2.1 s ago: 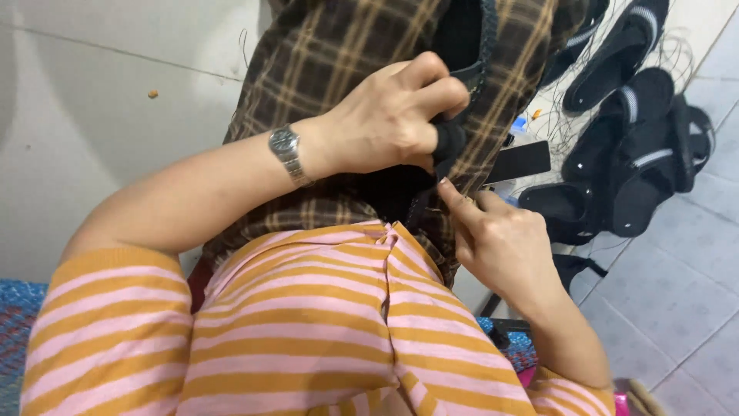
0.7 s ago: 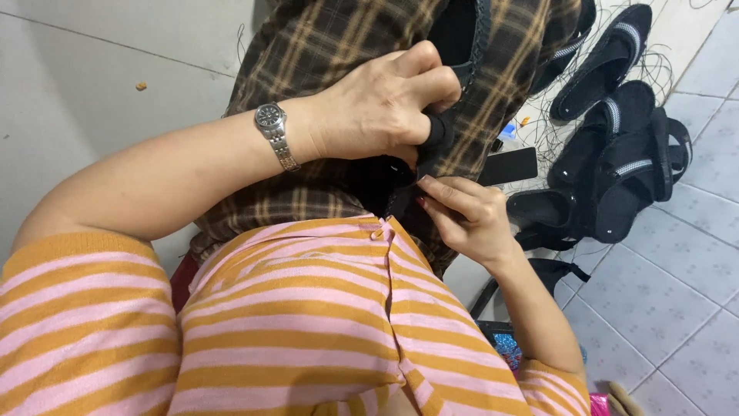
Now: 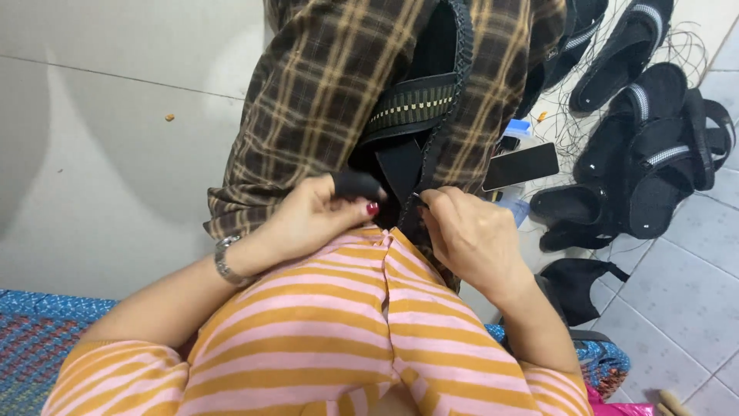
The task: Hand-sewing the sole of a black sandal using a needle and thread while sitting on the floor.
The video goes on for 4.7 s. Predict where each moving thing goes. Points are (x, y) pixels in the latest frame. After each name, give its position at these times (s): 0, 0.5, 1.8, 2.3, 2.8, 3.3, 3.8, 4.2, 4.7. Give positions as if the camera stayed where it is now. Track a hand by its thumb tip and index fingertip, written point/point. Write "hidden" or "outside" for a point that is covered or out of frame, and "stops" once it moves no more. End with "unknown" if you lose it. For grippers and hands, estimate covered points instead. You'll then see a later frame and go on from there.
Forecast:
sewing awl with wooden handle: (421, 199) hidden (477, 208) (474, 219) (482, 218) (446, 208) (440, 202) (434, 188) (433, 184)
black sewing thread: (390, 201) (388, 200) hidden hidden hidden hidden hidden (386, 157) hidden
left hand: (368, 215)/(378, 197) (371, 209)/(378, 189) (357, 185)/(370, 178) (360, 183)/(371, 174) (361, 181)/(374, 171) (363, 183)/(376, 168) (361, 187)/(373, 173) (365, 159)/(372, 141) (369, 163)/(368, 138)
right hand: (429, 208)/(424, 193) (465, 231)/(436, 212) (443, 227)/(458, 194) (441, 224)/(447, 219) (470, 226)/(472, 221) (462, 205)/(453, 182) (455, 200)/(449, 166) (439, 186)/(441, 164) (439, 185)/(438, 173)

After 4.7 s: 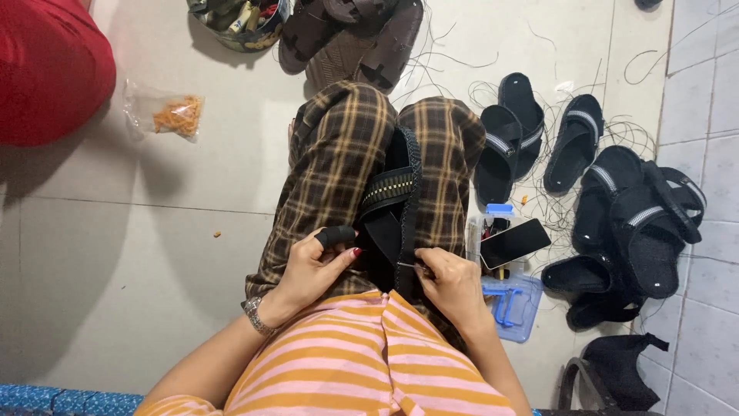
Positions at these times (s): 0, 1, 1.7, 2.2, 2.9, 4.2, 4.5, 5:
sewing awl with wooden handle: (413, 266) (413, 264) (485, 269) (482, 268) (478, 266) (434, 270) (439, 275) (420, 266)
black sewing thread: hidden hidden hidden (323, 252) (408, 259) (394, 234) hidden hidden
left hand: (359, 253)/(356, 235) (358, 250)/(358, 239) (349, 249)/(353, 238) (280, 241)/(271, 243) (361, 281)/(387, 256) (377, 242)/(385, 228) (386, 252)/(383, 251) (387, 226)/(377, 245)
right hand: (419, 266)/(415, 256) (419, 262)/(415, 255) (474, 250)/(465, 245) (696, 322)/(699, 306) (449, 261)/(450, 262) (441, 285)/(410, 258) (446, 296)/(419, 258) (429, 278)/(411, 262)

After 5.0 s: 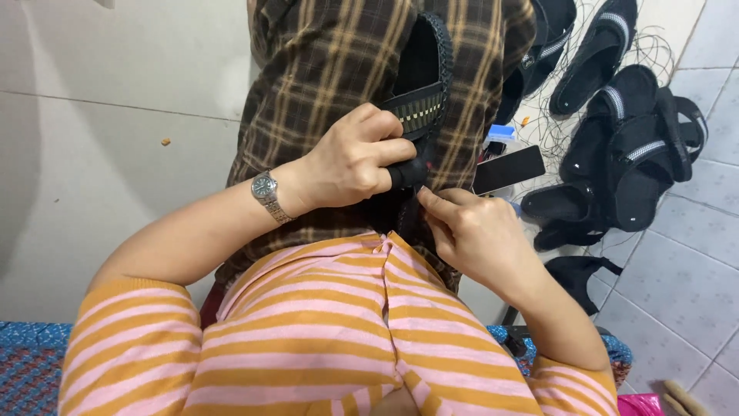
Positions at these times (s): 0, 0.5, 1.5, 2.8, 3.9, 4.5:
black sandal with gold-trimmed strap: (418, 116) (416, 117) (403, 128) stops
sewing awl with wooden handle: (427, 199) (440, 210) (469, 235) hidden (472, 209) hidden
black sewing thread: hidden hidden hidden (368, 199) (375, 212) (386, 155)
left hand: (405, 154)/(382, 175) (391, 177)/(383, 170) (364, 211)/(372, 199) (342, 209)/(344, 192) (352, 210)/(311, 205) (192, 142)/(170, 105)
right hand: (437, 214)/(417, 192) (434, 217)/(416, 192) (504, 261)/(483, 223) (459, 190)/(452, 184) (450, 206)/(448, 211) (481, 192)/(503, 154)

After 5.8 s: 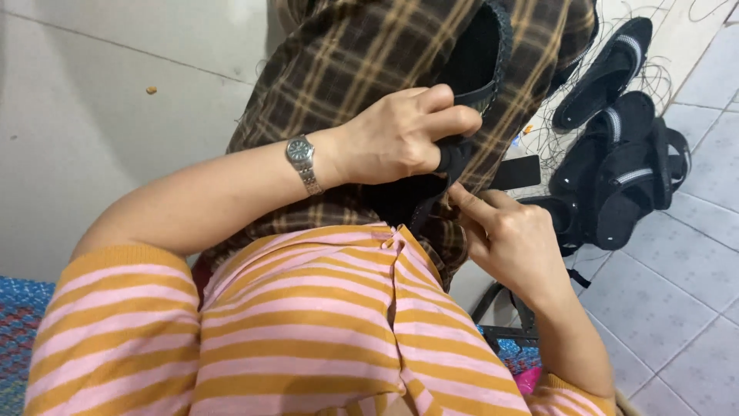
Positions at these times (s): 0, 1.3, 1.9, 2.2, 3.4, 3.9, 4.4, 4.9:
black sandal with gold-trimmed strap: (468, 101) (470, 102) (442, 126) stops
sewing awl with wooden handle: (454, 203) (441, 200) (441, 201) (436, 198) (488, 248) (493, 250) (498, 251) (503, 253)
black sewing thread: hidden hidden hidden hidden (402, 202) (385, 196) (357, 168) (443, 241)
left hand: (444, 154)/(419, 152) (452, 184)/(419, 156) (392, 197)/(392, 166) (370, 242)/(394, 222) (373, 202)/(383, 187) (330, 183)/(331, 167) (301, 163)/(308, 139) (357, 261)/(379, 239)
right hand: (470, 221)/(455, 188) (448, 209)/(441, 195) (448, 216)/(447, 194) (447, 217)/(443, 195) (464, 259)/(469, 257) (547, 205)/(550, 209) (683, 277)/(700, 273) (467, 256)/(459, 256)

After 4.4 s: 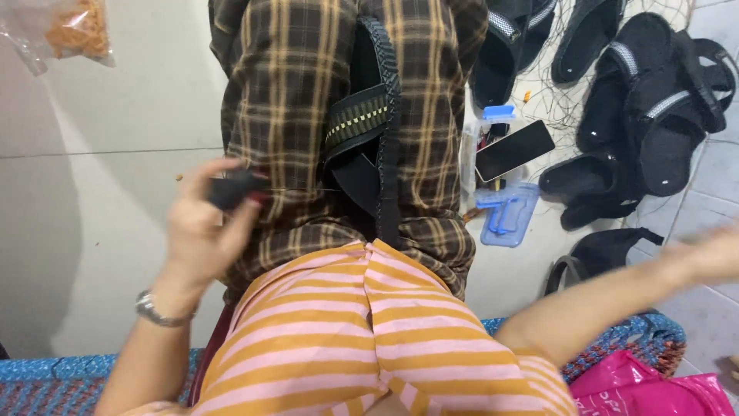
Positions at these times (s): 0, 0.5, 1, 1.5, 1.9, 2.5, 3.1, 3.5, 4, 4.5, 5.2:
black sandal with gold-trimmed strap: (364, 129) (364, 129) (364, 129) (364, 129) (377, 130) (381, 122) (373, 127) stops
sewing awl with wooden handle: (449, 226) (451, 227) (443, 174) (434, 190) (426, 203) (416, 198) (383, 194) (385, 192) (439, 231) (430, 272) outside
black sewing thread: (306, 191) (388, 232) (365, 168) (196, 142) (372, 167) hidden hidden hidden (352, 203) (346, 208) (213, 188)
left hand: (253, 203)/(250, 181) (305, 273)/(333, 247) (327, 247)/(289, 258) (184, 165)/(169, 164) (341, 183)/(348, 161) (358, 168)/(344, 190) (338, 206)/(335, 195) (333, 223)/(343, 204) (333, 212)/(337, 196) (329, 214)/(333, 193) (178, 193)/(166, 189)
right hand: (713, 192)/(729, 181) (413, 239)/(411, 242) (409, 169)/(410, 176) (455, 208)/(430, 172) (434, 219)/(394, 187) (429, 213)/(403, 188) (404, 210)/(403, 207) (400, 205)/(404, 204) (463, 246)/(451, 225) (426, 256)/(426, 255) (731, 231)/outside

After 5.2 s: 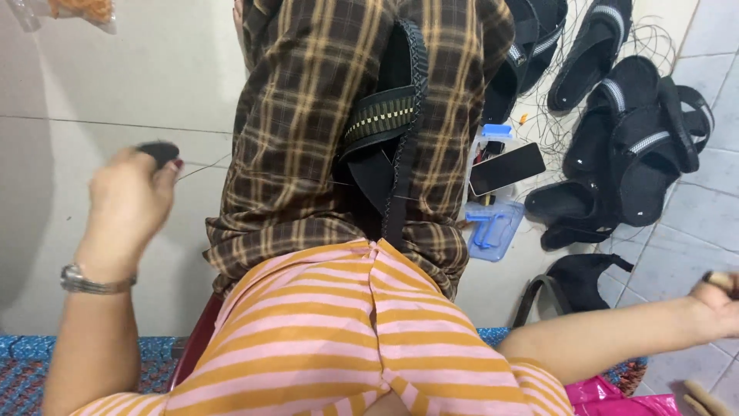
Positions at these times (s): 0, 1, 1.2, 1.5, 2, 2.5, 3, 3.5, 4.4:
black sandal with gold-trimmed strap: (386, 129) (386, 129) (386, 129) (386, 129) (399, 126) (413, 108) (407, 105) (405, 114) (395, 109)
sewing awl with wooden handle: (718, 281) (421, 216) (455, 210) (437, 200) (450, 204) (425, 189) (420, 183) (422, 189) (398, 193)
black sewing thread: (214, 166) (372, 163) (354, 206) (382, 156) hidden hidden hidden hidden hidden
left hand: (177, 168)/(165, 162) (326, 238)/(290, 253) (264, 214)/(252, 232) (292, 160)/(285, 114) (376, 170)/(393, 164) (388, 139)/(364, 161) (380, 138)/(355, 158) (390, 153)/(355, 162) (387, 172)/(345, 163)
right hand: (699, 262)/(722, 252) (399, 196)/(396, 202) (423, 195)/(422, 200) (443, 220)/(415, 184) (449, 222)/(425, 181) (441, 192)/(414, 172) (433, 194)/(414, 176) (429, 196)/(418, 182) (405, 189)/(398, 175)

